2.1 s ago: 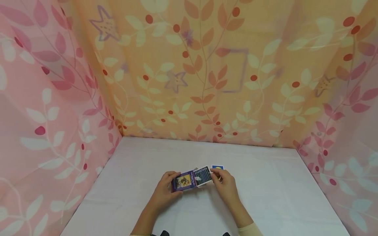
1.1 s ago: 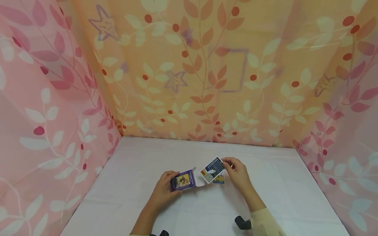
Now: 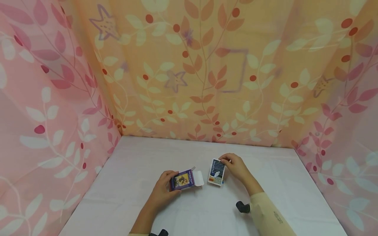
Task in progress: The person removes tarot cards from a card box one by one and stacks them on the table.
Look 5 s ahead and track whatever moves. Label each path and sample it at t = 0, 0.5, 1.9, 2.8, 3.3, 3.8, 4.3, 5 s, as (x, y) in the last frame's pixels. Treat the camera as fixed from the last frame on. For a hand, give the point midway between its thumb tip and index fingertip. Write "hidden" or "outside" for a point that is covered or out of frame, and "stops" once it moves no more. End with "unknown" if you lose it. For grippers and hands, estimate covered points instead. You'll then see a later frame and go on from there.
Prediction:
right hand: (220, 161) (221, 163) (218, 165) (217, 166) (215, 165) (211, 169) (204, 173) (196, 179)

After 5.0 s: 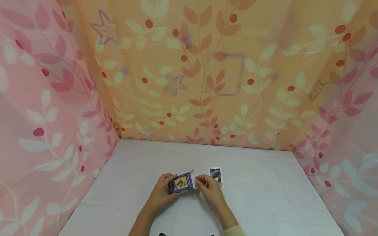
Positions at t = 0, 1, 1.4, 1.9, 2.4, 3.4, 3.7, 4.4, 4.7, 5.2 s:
right hand: (195, 181) (194, 188) (195, 188) (196, 188) (196, 188) (198, 185) (199, 184) (199, 181) (200, 180) (201, 177)

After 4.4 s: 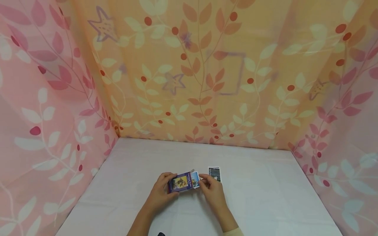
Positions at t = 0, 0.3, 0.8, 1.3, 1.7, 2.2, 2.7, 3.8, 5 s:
light blue illustrated tarot card: (195, 180) (195, 179) (195, 177) (197, 174) (200, 172) (206, 169) (211, 168) (214, 172) (215, 176)
right hand: (198, 180) (199, 180) (200, 177) (205, 173) (210, 169) (216, 165) (220, 161) (219, 161) (216, 165)

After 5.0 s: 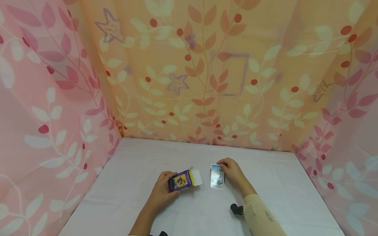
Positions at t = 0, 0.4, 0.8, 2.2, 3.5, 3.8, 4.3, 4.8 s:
right hand: (219, 166) (219, 167) (219, 167) (219, 168) (216, 171) (211, 174) (203, 179) (197, 182)

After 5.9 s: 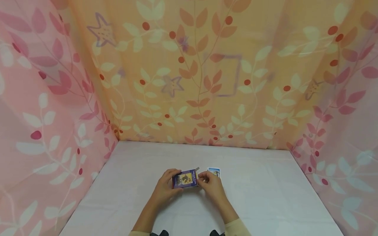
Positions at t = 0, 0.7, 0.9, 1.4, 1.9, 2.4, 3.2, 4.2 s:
yellow tarot card with a figure: (197, 176) (196, 176) (196, 175) (197, 173) (206, 170) (211, 167) (215, 171) (213, 176)
right hand: (197, 180) (200, 175) (200, 174) (205, 169) (216, 165) (221, 162) (218, 161) (215, 166)

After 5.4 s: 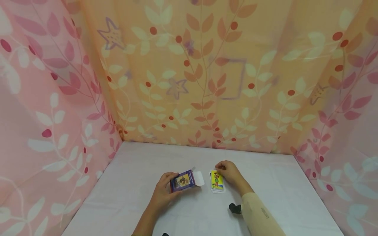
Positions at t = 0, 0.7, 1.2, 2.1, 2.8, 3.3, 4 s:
right hand: (216, 170) (213, 169) (206, 172) (199, 178) stops

